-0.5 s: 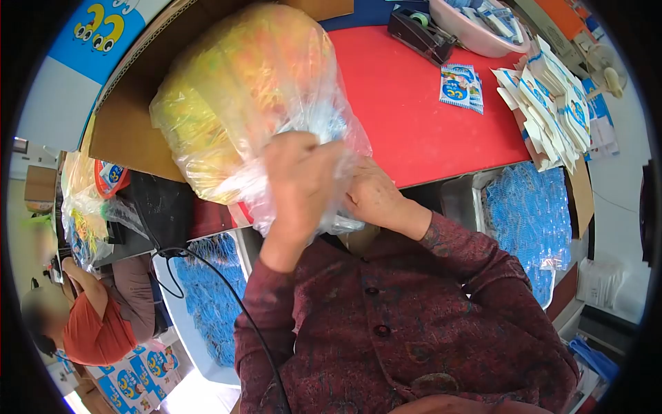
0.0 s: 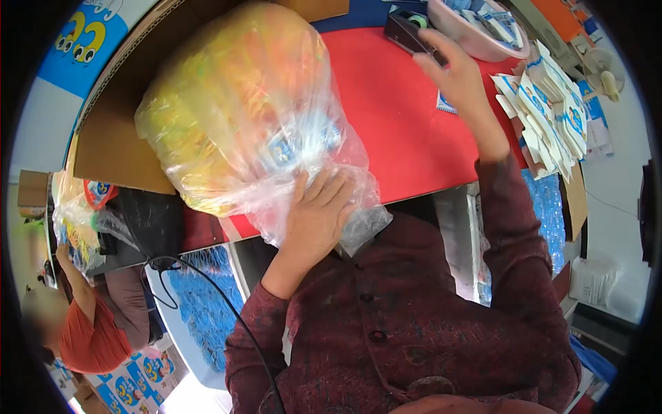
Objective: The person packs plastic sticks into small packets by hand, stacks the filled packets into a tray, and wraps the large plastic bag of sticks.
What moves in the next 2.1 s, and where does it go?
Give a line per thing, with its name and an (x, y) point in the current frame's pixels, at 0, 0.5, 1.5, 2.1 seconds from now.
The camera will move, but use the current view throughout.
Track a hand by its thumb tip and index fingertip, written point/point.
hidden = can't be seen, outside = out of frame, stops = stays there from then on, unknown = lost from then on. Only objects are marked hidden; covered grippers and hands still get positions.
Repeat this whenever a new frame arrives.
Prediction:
large clear plastic bag of colorful sticks: (253, 119) (252, 144) (272, 102) (260, 133)
left hand: (353, 206)/(350, 184) (346, 197)/(342, 177) (335, 169)/(332, 147) (325, 192)/(324, 168)
right hand: (414, 64)/(421, 42) (414, 42)/(421, 26) (359, 174)/(356, 167) (479, 21)/(479, 9)

